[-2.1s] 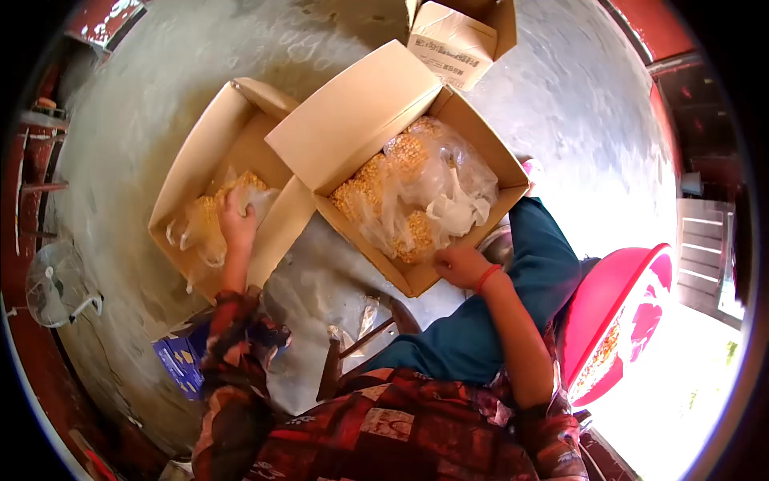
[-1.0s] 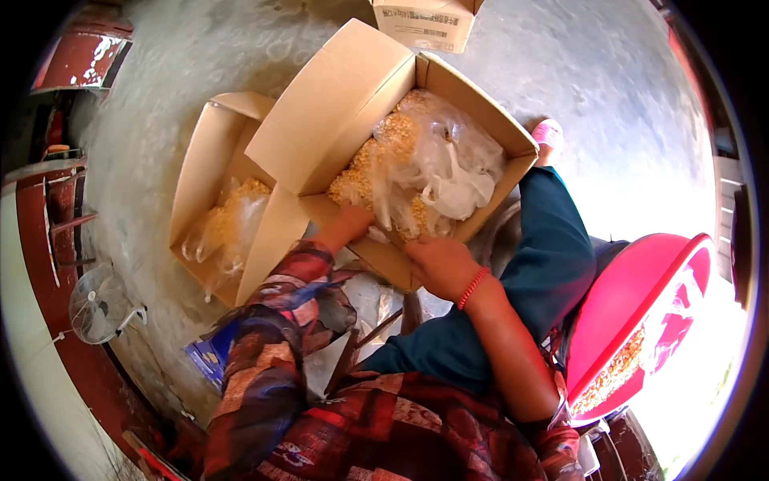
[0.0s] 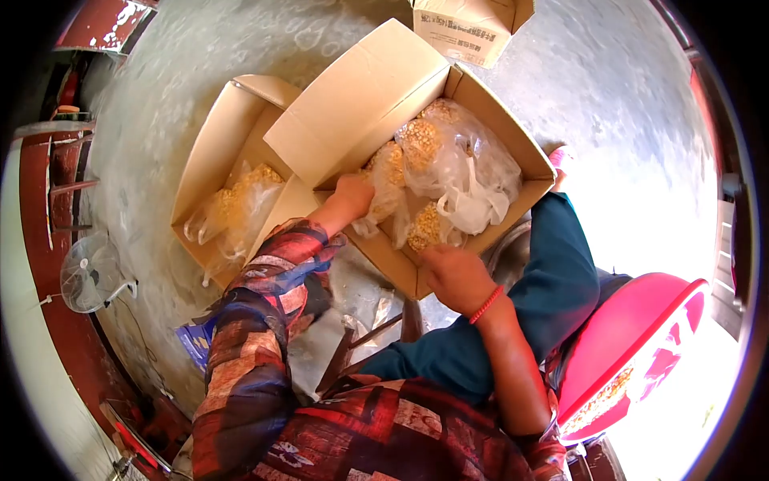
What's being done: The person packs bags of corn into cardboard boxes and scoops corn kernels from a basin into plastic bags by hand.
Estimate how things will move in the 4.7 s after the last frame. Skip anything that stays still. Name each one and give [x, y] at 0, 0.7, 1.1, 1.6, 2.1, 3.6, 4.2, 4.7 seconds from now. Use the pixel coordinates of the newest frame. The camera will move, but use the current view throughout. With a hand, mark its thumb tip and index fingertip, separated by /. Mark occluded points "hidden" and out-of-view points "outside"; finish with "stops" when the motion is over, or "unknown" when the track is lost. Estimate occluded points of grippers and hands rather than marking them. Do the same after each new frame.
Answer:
large open cardboard box: [412, 162] [428, 151] [440, 138] [431, 139] [422, 144] [404, 162] [421, 174] [443, 188]
white plastic bag of corn: [470, 200] [470, 200] [470, 200] [474, 201] [474, 201] [494, 184] [480, 193] [480, 193]
left hand: [363, 203]/[362, 200] [400, 164]/[396, 159] [462, 144]/[471, 142] [479, 187]/[485, 173] [488, 215]/[492, 188] [463, 157]/[470, 161] [430, 267]/[429, 264] [418, 259]/[415, 255]
right hand: [432, 270]/[429, 261] [429, 269]/[428, 260] [428, 270]/[427, 254] [426, 272]/[426, 262] [426, 277]/[427, 272] [429, 295]/[427, 282] [437, 297]/[435, 288] [484, 395]/[486, 388]

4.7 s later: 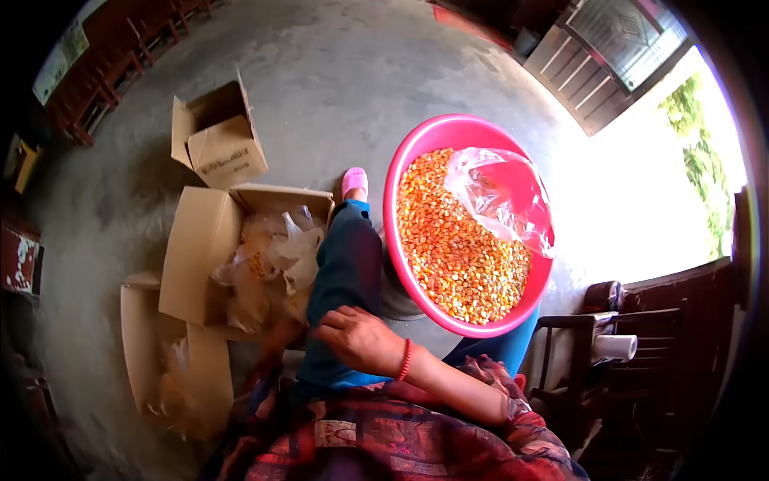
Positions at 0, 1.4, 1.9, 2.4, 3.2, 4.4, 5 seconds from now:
large open cardboard box: [250, 262] [250, 249] [246, 239] stops
open clear plastic bag: [500, 196] [500, 196] [500, 196] [500, 196] [500, 196] [500, 196] [517, 195]
left hand: [299, 323]/[298, 323] [273, 299]/[262, 288] [260, 248]/[244, 244] [308, 269]/[298, 248] [268, 226]/[269, 215] [470, 169]/[474, 126] [480, 161]/[492, 169]
right hand: [333, 343]/[321, 335] [416, 358]/[413, 355] [411, 357]/[408, 354] [422, 369]/[418, 357] [440, 405]/[423, 399] [531, 238]/[531, 217] [502, 195]/[496, 168]

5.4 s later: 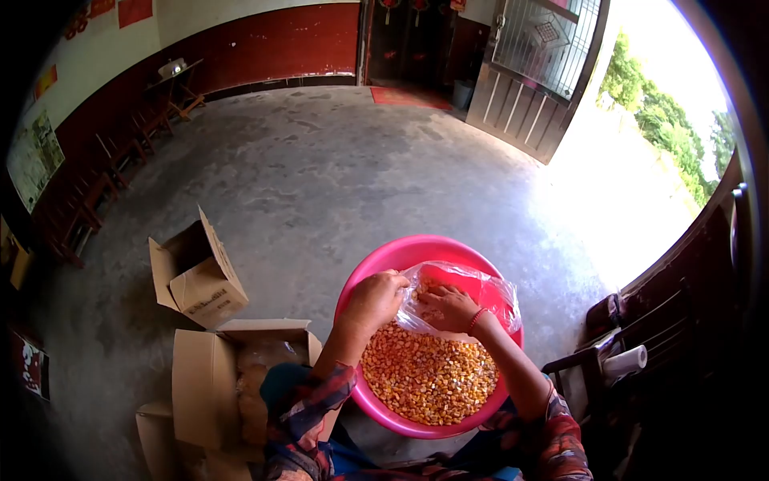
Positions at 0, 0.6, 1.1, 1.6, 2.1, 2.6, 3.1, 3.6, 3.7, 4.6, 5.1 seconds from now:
left hand: [401, 293]/[408, 284] [403, 299]/[411, 280] [413, 305]/[411, 292] [411, 306]/[418, 280] [405, 300]/[409, 286] [397, 282]/[408, 256] [400, 290]/[409, 271] [403, 295]/[405, 288] [406, 297]/[408, 285] [404, 305]/[409, 292] [406, 304]/[416, 297]
right hand: [429, 322]/[418, 293] [442, 300]/[435, 271] [444, 310]/[435, 291] [439, 309]/[437, 291] [444, 306]/[439, 295] [386, 338]/[377, 321] [380, 376]/[367, 359] [387, 386]/[376, 379] [386, 386]/[377, 378] [387, 385]/[381, 377] [387, 376]/[390, 373]

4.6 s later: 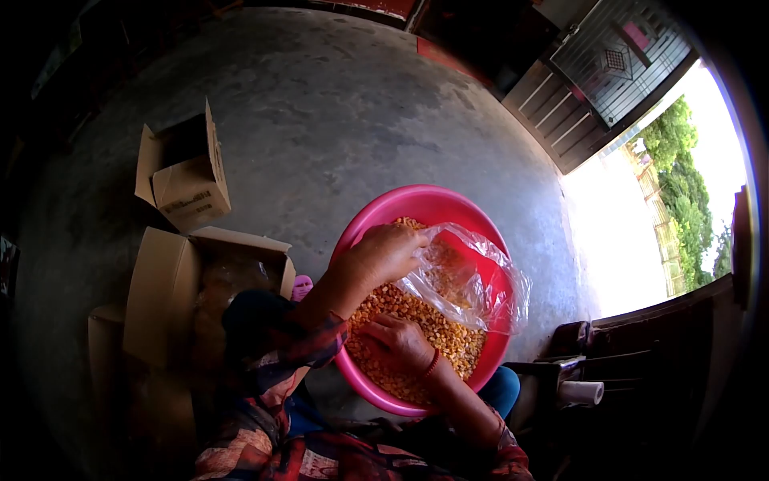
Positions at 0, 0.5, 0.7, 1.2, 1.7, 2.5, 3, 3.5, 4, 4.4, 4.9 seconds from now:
left hand: [414, 260]/[422, 246] [416, 259]/[428, 254] [410, 255]/[424, 251] [417, 261]/[423, 247] [411, 254]/[425, 250] [410, 258]/[422, 244] [414, 239]/[426, 235] [406, 246]/[411, 245] [416, 244]/[421, 237] [416, 247]/[417, 244] [417, 252]/[420, 250]
right hand: [369, 342]/[365, 332] [372, 333]/[376, 331] [375, 333]/[381, 333] [389, 320]/[395, 334] [416, 313]/[406, 327] [437, 241]/[426, 234] [437, 277]/[435, 257] [407, 266]/[408, 237] [425, 272]/[417, 246] [390, 333]/[380, 317] [366, 358]/[363, 344]

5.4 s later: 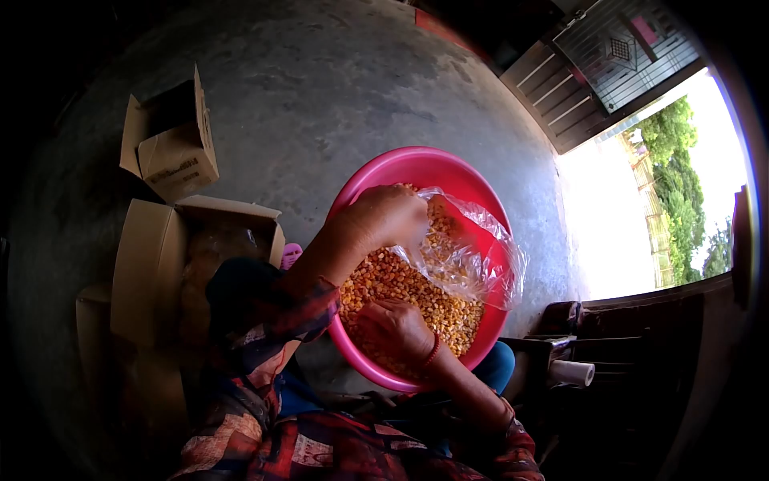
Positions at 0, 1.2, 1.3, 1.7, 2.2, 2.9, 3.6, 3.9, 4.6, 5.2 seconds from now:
left hand: [415, 225]/[417, 220] [412, 223]/[415, 218] [414, 221]/[418, 216] [415, 221]/[421, 216] [415, 220]/[424, 212] [413, 214]/[436, 192] [418, 213]/[436, 189] [429, 200]/[438, 176] [428, 203]/[437, 190] [419, 213]/[427, 208]
right hand: [366, 326]/[368, 320] [410, 280]/[400, 287] [406, 282]/[395, 290] [408, 282]/[405, 304] [400, 287]/[390, 288] [467, 209]/[458, 212] [470, 211]/[457, 213] [410, 285]/[400, 280] [352, 324]/[355, 317] [349, 320]/[353, 315]

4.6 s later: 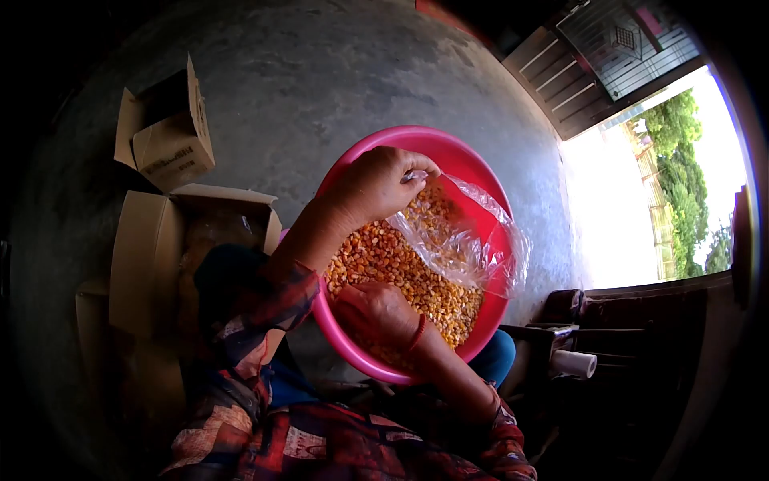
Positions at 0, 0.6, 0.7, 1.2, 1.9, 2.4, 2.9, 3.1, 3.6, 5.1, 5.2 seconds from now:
left hand: [422, 183]/[432, 170] [413, 194]/[422, 189] [413, 194]/[421, 189] [422, 198]/[432, 192] [393, 227]/[400, 206] [391, 236]/[382, 232] [401, 219]/[421, 206] [410, 234]/[420, 231] [400, 227]/[416, 216] [416, 208]/[440, 194] [422, 202]/[441, 190]
right hand: [343, 311]/[347, 304] [341, 308]/[345, 302] [341, 306]/[345, 301] [344, 297]/[347, 292] [349, 291]/[349, 285] [349, 284]/[351, 278] [351, 286]/[355, 283] [350, 285]/[352, 281] [352, 292]/[357, 287] [364, 309]/[370, 303] [368, 313]/[371, 305]

